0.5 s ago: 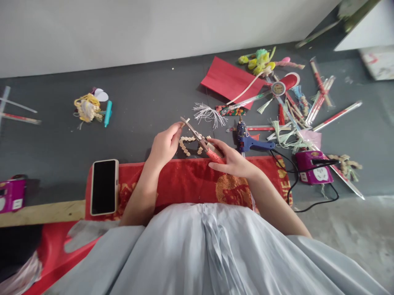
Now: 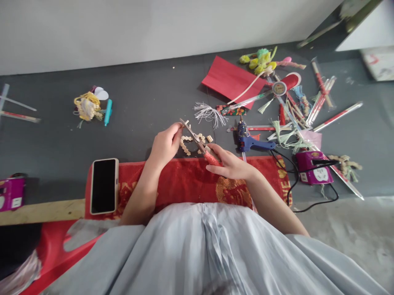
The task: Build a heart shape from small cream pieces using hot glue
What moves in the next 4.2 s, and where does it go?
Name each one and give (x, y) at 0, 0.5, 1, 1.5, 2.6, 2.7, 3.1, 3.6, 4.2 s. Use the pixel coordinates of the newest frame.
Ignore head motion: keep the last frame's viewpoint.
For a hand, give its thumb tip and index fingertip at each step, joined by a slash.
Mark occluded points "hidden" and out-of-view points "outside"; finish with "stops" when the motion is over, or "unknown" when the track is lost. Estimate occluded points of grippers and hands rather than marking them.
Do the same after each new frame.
red-handled metal shears: (201, 144) (201, 145) (201, 144) hidden (182, 127) (182, 128) (184, 124) (179, 135) (181, 137)
thin wooden stick: (174, 133) (173, 134) (172, 133) (154, 106) (154, 106) (154, 106) (154, 106) (145, 122) (147, 127)
left hand: (180, 131)/(184, 128) (180, 131)/(183, 128) (179, 130)/(182, 127) (192, 134)/(190, 135) (200, 144)/(192, 128) (200, 144)/(192, 129) (194, 139)/(189, 127) (153, 124)/(158, 119) (154, 125)/(162, 131)

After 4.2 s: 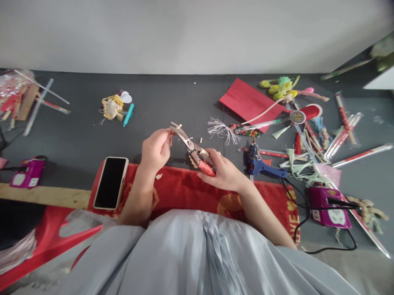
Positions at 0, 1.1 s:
thin wooden stick: (164, 138) (159, 144)
left hand: (170, 134)/(175, 140) (171, 137)/(171, 148)

